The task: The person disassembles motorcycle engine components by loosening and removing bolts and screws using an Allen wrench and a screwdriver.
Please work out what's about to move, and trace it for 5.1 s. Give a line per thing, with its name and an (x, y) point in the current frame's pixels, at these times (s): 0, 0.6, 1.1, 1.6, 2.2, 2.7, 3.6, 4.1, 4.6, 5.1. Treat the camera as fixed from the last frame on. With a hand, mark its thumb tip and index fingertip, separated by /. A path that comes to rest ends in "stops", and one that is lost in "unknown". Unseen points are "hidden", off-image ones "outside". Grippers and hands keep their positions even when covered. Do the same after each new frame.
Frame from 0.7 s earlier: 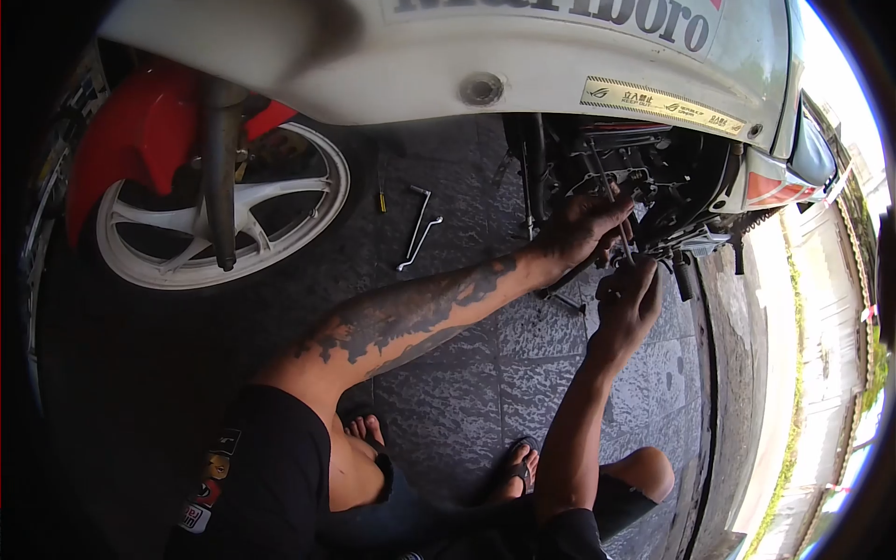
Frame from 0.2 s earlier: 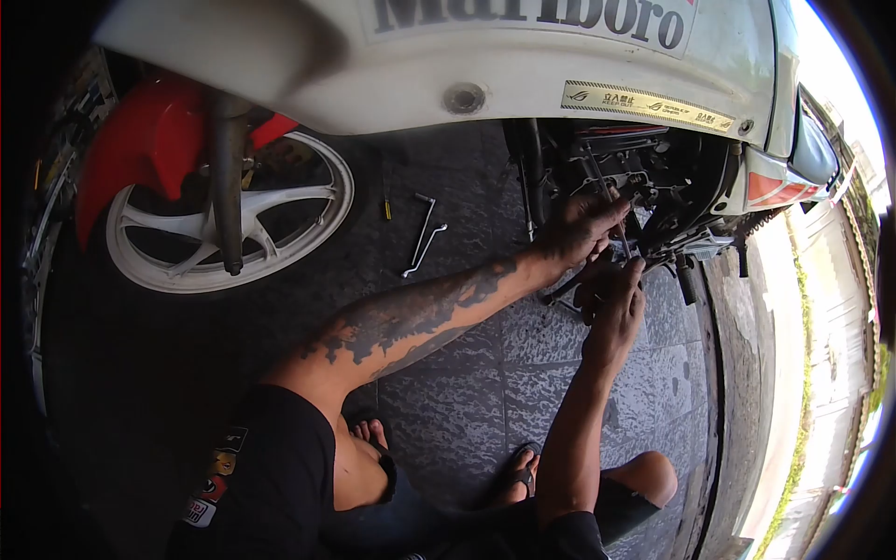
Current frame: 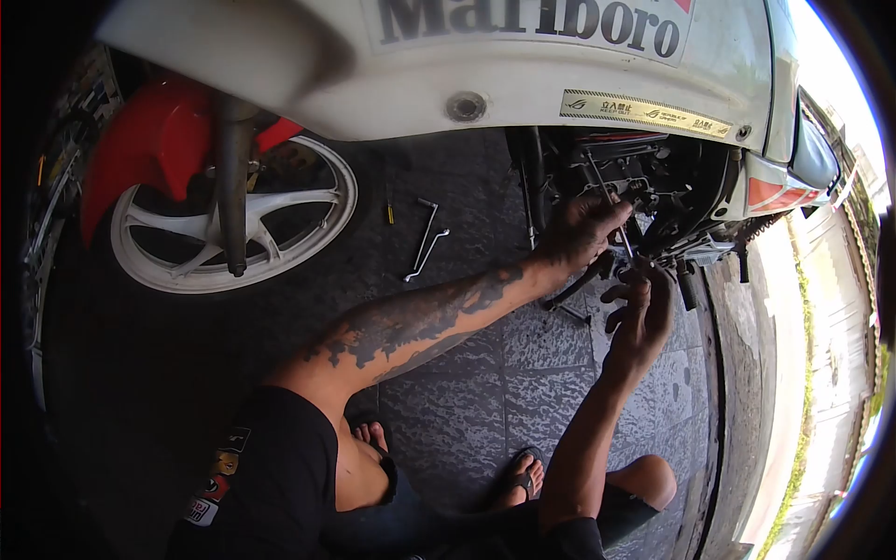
long metal Allen wrench: (612, 207) (612, 211) (619, 217) (614, 208) (617, 210) (625, 202) (605, 189) stops
left hand: (629, 202)/(624, 226) (622, 198)/(627, 218) (620, 190)/(627, 212) (624, 189)/(625, 210) (625, 188)/(620, 208) (624, 195)/(626, 214) (609, 191)/(605, 192) (601, 169)/(610, 185) (609, 167)/(608, 188) (610, 169)/(602, 189)
right hand: (650, 273)/(643, 259) (637, 274)/(595, 277) (667, 264)/(643, 250) (657, 272)/(654, 252) (652, 271)/(644, 250) (654, 267)/(644, 259) (614, 233)/(620, 218) (617, 215)/(616, 213) (607, 220)/(611, 223) (617, 216)/(615, 209)

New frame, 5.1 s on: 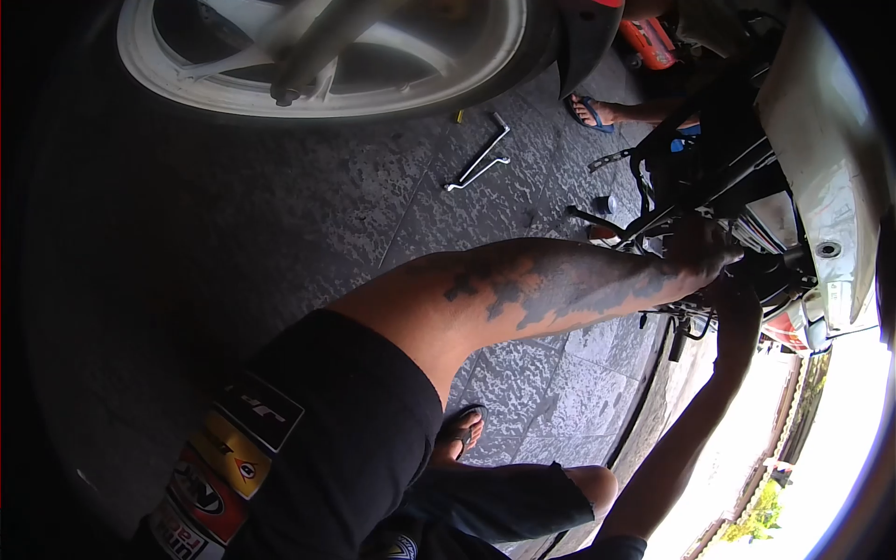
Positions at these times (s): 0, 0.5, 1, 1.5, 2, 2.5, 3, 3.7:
long metal Allen wrench: (727, 258) (728, 256) (726, 264) (731, 256) (724, 251) (750, 278) (750, 278) (741, 273)
left hand: (737, 249)/(718, 254) (697, 238)/(703, 228) (698, 251)/(700, 211) (688, 278)/(702, 246) (656, 290)/(676, 271) (567, 222)/(584, 212) (459, 182)/(465, 177) (456, 118)/(450, 113)
right hand: (717, 286)/(716, 276) (724, 279)/(722, 270) (728, 271)/(727, 274) (735, 279)/(738, 281) (732, 266)/(738, 268) (738, 286)/(745, 288) (752, 278)/(749, 278) (734, 283)/(735, 285)

